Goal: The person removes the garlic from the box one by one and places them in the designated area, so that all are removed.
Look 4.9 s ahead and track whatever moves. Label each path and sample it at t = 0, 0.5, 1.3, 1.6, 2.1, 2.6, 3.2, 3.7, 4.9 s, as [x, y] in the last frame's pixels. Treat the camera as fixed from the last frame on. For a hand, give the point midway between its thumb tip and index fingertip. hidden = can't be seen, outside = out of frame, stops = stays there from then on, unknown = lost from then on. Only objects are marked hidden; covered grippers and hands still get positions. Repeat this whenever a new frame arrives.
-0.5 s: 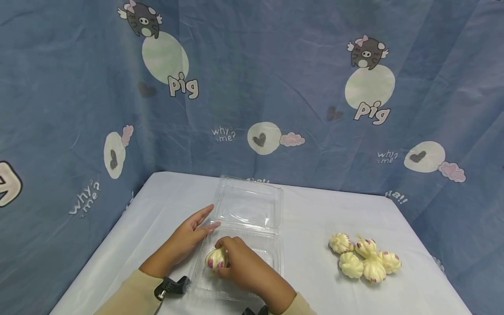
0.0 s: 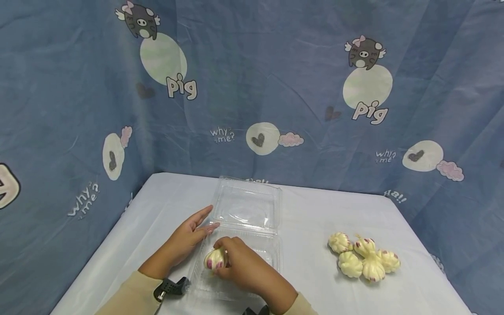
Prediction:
white garlic bulb with purple streaks: [215, 259] [216, 257] [217, 253] [223, 250] [231, 247] [242, 244] [262, 235] [281, 234] [333, 238]
right hand: [205, 259] [205, 259] [205, 250] [211, 247] [219, 243] [231, 241] [252, 230] [270, 230] [323, 232]

